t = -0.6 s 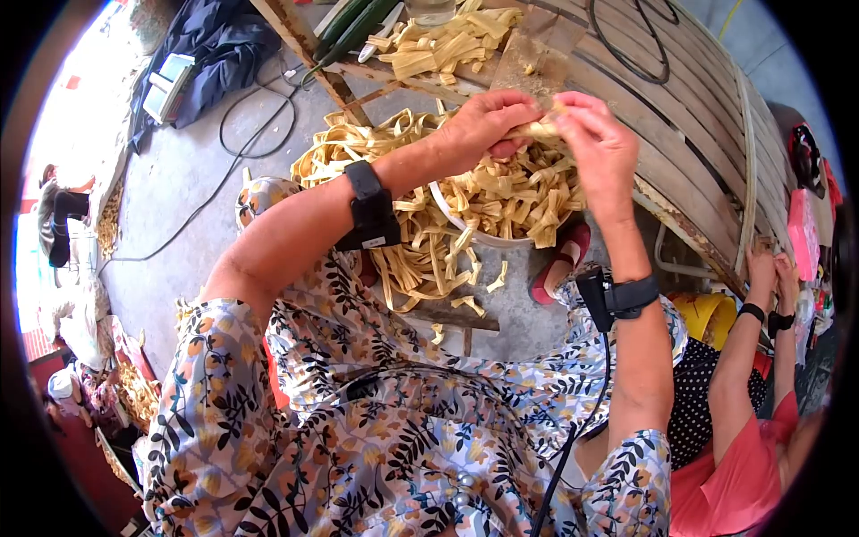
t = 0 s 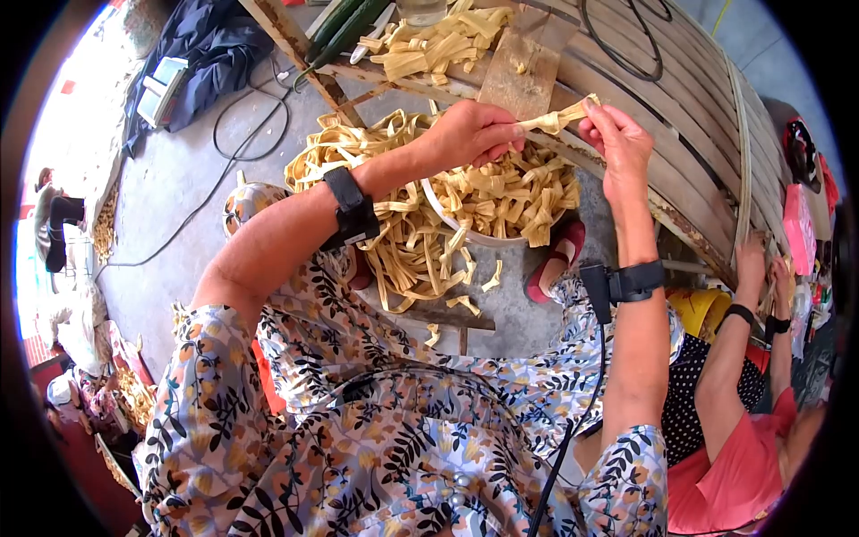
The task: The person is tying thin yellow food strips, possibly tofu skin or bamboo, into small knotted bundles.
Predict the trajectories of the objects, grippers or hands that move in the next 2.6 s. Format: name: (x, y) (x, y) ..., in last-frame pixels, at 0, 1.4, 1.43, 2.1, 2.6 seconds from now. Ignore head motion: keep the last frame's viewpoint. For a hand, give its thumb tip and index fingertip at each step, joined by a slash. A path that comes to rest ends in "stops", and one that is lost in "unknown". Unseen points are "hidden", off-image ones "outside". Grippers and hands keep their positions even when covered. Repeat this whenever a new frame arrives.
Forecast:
yellow tofu skin strip: (550, 122) (547, 39) (546, 44) (540, 128) (525, 160)
left hand: (521, 132)/(517, 150) (510, 31)/(511, 38) (507, 32)/(509, 40) (520, 133)/(513, 146) (520, 163)/(517, 164)
right hand: (586, 103)/(581, 108) (564, 45)/(563, 46) (559, 48)/(560, 49) (544, 134)/(542, 135) (544, 147)/(538, 154)

